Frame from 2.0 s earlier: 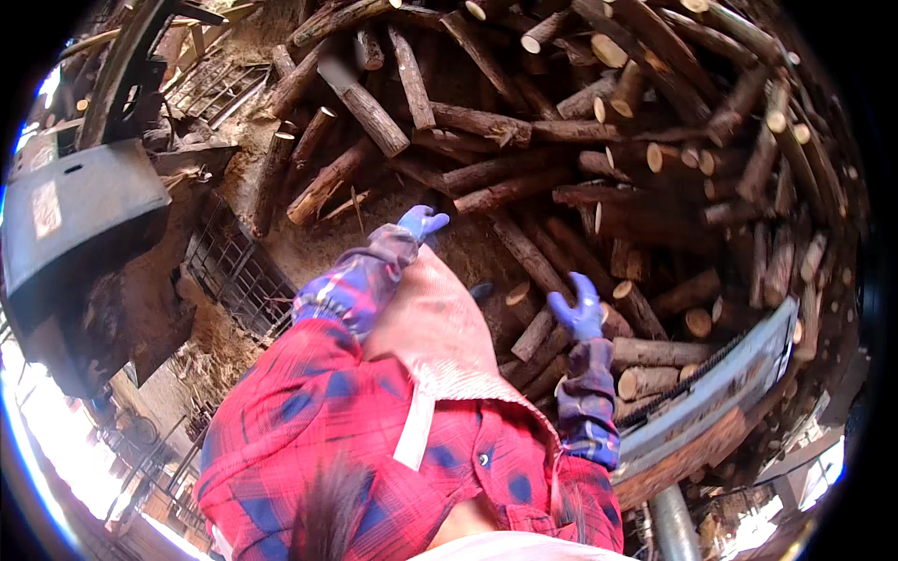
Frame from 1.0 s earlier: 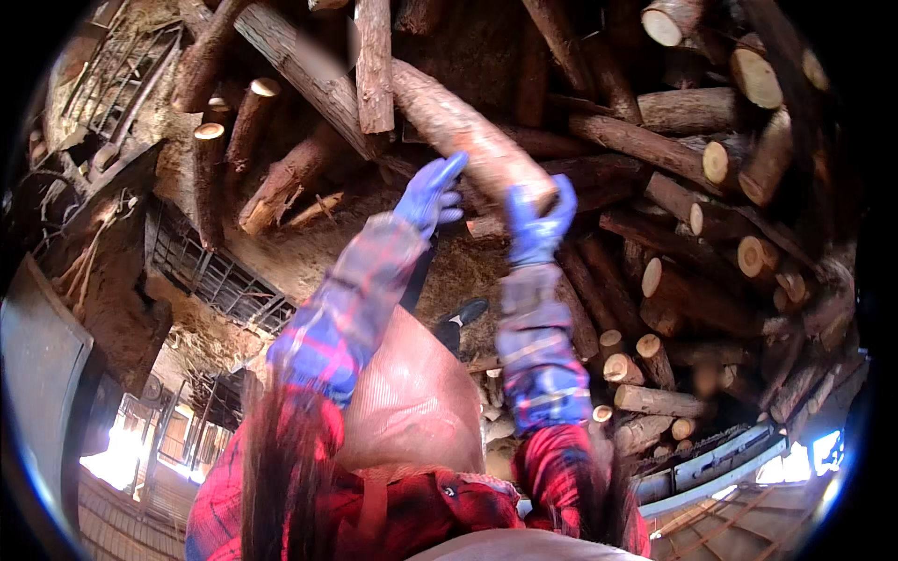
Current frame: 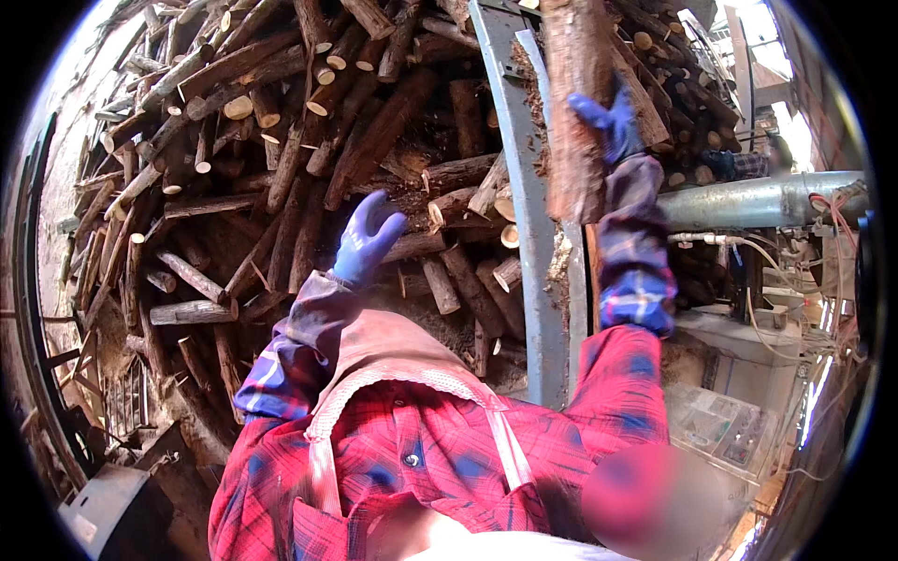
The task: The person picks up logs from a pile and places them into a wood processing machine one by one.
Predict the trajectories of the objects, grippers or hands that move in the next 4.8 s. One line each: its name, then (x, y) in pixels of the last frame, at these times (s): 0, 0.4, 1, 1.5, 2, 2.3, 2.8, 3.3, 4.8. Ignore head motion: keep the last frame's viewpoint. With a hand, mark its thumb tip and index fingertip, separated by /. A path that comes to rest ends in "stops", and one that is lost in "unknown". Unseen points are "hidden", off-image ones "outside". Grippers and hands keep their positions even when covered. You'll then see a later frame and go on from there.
brown log with torn bark: (578, 105) (570, 113) hidden hidden hidden hidden hidden (606, 296) hidden
thick pale gray-brown log: (194, 311) (194, 311) (194, 311) (210, 312) (194, 329) (211, 311) (501, 70) (577, 121) hidden
knobby reddish log with stripped patch: (229, 362) (229, 362) (229, 362) (229, 362) (229, 362) (229, 362) (229, 362) (229, 362) (233, 403)
left hand: (397, 222)/(382, 196) (333, 282)/(310, 269) (239, 337)/(241, 350) (213, 309)/(207, 334) (211, 330)/(222, 328) (239, 311)/(253, 303) (375, 187)/(362, 149) (280, 317)/(269, 312) (238, 406)/(251, 393)
right hand: (573, 97)/(585, 77) (569, 152)/(592, 115) (320, 308)/(316, 280) (316, 332)/(325, 314) (267, 314)/(280, 300) (257, 325)/(266, 318) (544, 129)/(556, 85) (593, 178)/(616, 140) (235, 380)/(239, 368)

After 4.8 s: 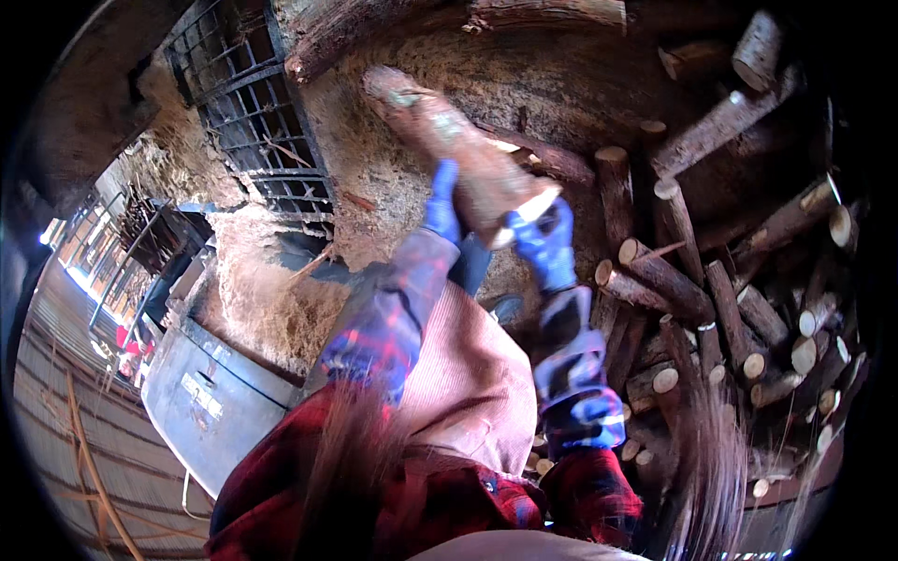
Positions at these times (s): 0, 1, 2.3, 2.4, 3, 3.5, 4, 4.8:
knobby reddish log with stripped patch: (456, 151) (607, 547) (554, 548) stops
dark rough-barked log: (344, 35) (344, 35) (344, 35) (344, 35) (344, 35) (460, 52) (582, 477) (557, 551)
left hand: (448, 165)/(473, 171) (552, 553)/(587, 537) (518, 425)/(514, 384) (505, 375)/(495, 328) (412, 21)/outside (466, 77)/(457, 28) (592, 412)/(594, 393) (573, 502)/(594, 486)
right hand: (518, 203)/(538, 187) (589, 535)/(601, 519) (594, 511)/(601, 518) (588, 494)/(605, 498) (521, 409)/(548, 394) (519, 278)/(551, 254) (531, 476)/(575, 429) (546, 538)/(552, 540)

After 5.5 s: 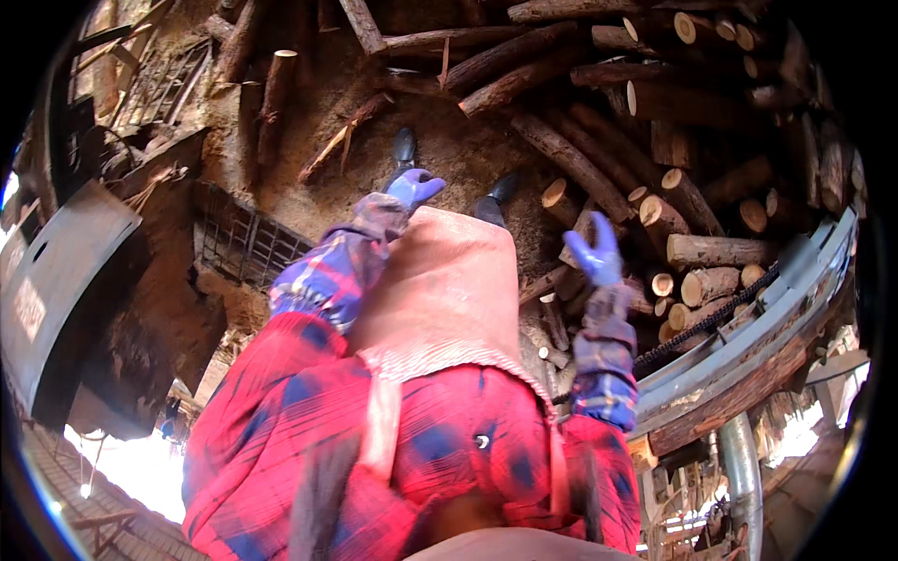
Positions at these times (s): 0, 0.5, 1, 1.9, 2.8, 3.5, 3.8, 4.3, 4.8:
reddish log with flaky bark: (519, 83) (519, 83) (507, 173) (739, 287) (760, 379) (684, 483) stops
slim dark red-brown log: (508, 55) (508, 55) (492, 84) (509, 213) (605, 276) (707, 466) (711, 427) (812, 451) (802, 350)
left hand: (439, 185)/(428, 183) (482, 78)/(470, 60) (497, 94)/(493, 93) (495, 180)/(502, 185) (602, 228)/(600, 212) (703, 408)/(692, 385) (738, 374)/(720, 376) (782, 433)/(804, 381) (392, 162)/(384, 162)
right hand: (573, 235)/(597, 214) (502, 95)/(520, 109) (512, 120)/(502, 115) (749, 397)/(762, 366) (713, 419)/(743, 428) (620, 489)/(667, 436) (624, 442)/(658, 398) (792, 429)/(809, 412) (754, 370)/(775, 375)

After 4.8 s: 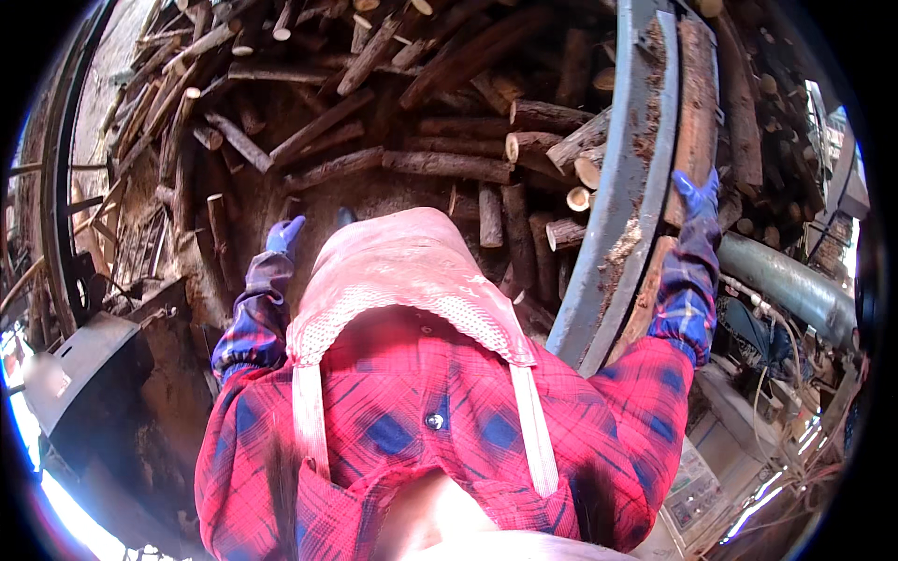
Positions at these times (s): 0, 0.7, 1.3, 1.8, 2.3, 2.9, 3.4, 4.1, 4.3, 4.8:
slim dark red-brown log: (696, 119) (659, 225) (659, 225) (659, 225) (659, 225) (659, 225) (659, 225) (659, 225) (659, 225) hidden
long smooth brown log: (446, 165) (446, 165) (434, 176) (390, 111) (701, 87) (679, 205) stops
slender gray-brown log: (490, 215) (490, 215) (490, 215) (490, 215) (490, 215) (490, 215) (497, 202) (413, 199) (388, 169) (664, 61)
left hand: (307, 218)/(304, 225) (354, 230)/(357, 233) (359, 203)/(360, 199) (373, 100)/(393, 104) (585, 35)/(580, 23) (366, 180)/(363, 178) (363, 228)/(364, 227) (364, 191)/(370, 199) (394, 155)/(399, 159) (540, 69)/(533, 46)
right hand: (678, 178)/(711, 169) (437, 197)/(450, 206) (453, 165)/(454, 167) (392, 185)/(423, 151) (705, 116)/(712, 85) (642, 135)/(678, 122) (486, 242)/(515, 232) (412, 244)/(410, 243) (393, 244)/(410, 228) (658, 80)/(663, 59)

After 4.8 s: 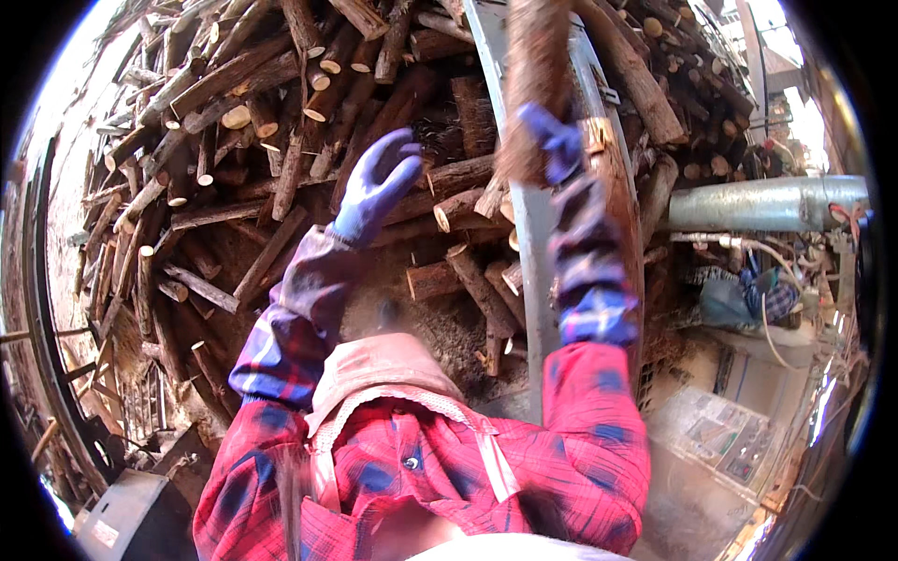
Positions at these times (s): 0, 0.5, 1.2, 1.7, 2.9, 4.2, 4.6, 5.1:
slender gray-brown log: (536, 84) (573, 64) hidden hidden hidden hidden hidden hidden
slim tan-brown log: (399, 235) (399, 235) (399, 235) hidden (334, 286) (636, 215) stops
brown log with furrowed bark: (397, 211) (397, 211) (397, 211) hidden (281, 293) outside (592, 175) (554, 169)
left hand: (414, 165)/(406, 138) (344, 263)/(335, 253) (310, 309)/(312, 313) (383, 229)/(378, 218) (274, 301)/(292, 312) (416, 15)/(445, 20) (563, 178)/(555, 164) (506, 205)/(504, 194)
right hand: (531, 113)/(532, 85) (574, 111)/(606, 84) (404, 279)/(415, 280) (392, 242)/(390, 246) (334, 294)/(326, 304) (550, 153)/(582, 130) (528, 229)/(554, 212) (493, 250)/(526, 212)

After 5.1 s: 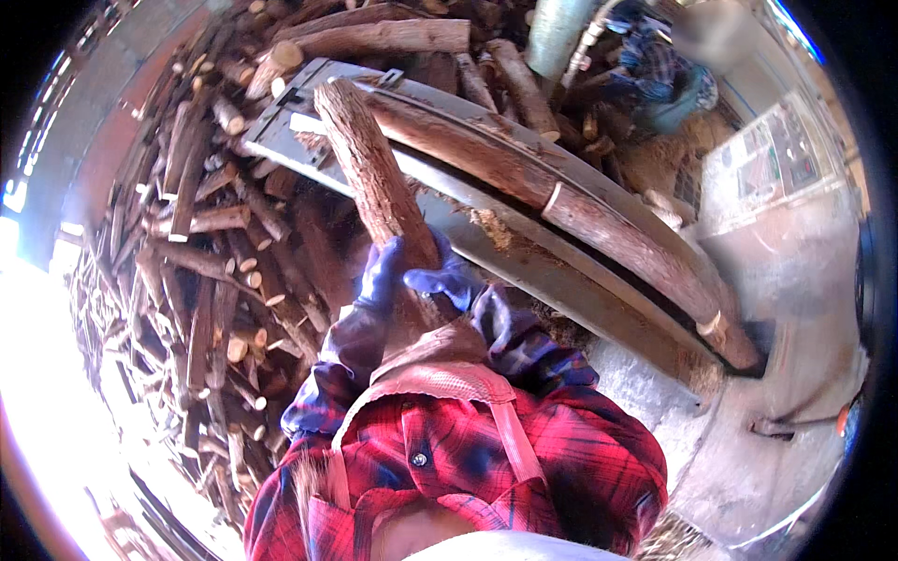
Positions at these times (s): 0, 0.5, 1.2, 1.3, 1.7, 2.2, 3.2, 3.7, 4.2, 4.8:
brown log with furrowed bark: (382, 196) (374, 237) (325, 71) (351, 98) (372, 95) (373, 153) stops
large thick reddish-brown log: (324, 253) (324, 253) (324, 253) (324, 253) (324, 253) (324, 253) (331, 288) (337, 326) (590, 194) hidden
left hand: (395, 243)/(396, 233) (371, 244)/(395, 237) (319, 275)/(315, 272) (324, 326)/(327, 328) (383, 450)/(387, 449) (369, 431)/(378, 431) (345, 349)/(354, 347) (304, 429)/(316, 420) (466, 262)/(490, 266) (328, 343)/(347, 332)
right hand: (410, 281)/(415, 229) (404, 299)/(409, 252) (358, 100)/(357, 58) (383, 116)/(379, 71) (425, 123)/(416, 82) (371, 323)/(362, 288) (339, 251)/(352, 251) (332, 333)/(338, 299) (631, 170)/(629, 161) (455, 342)/(452, 317)

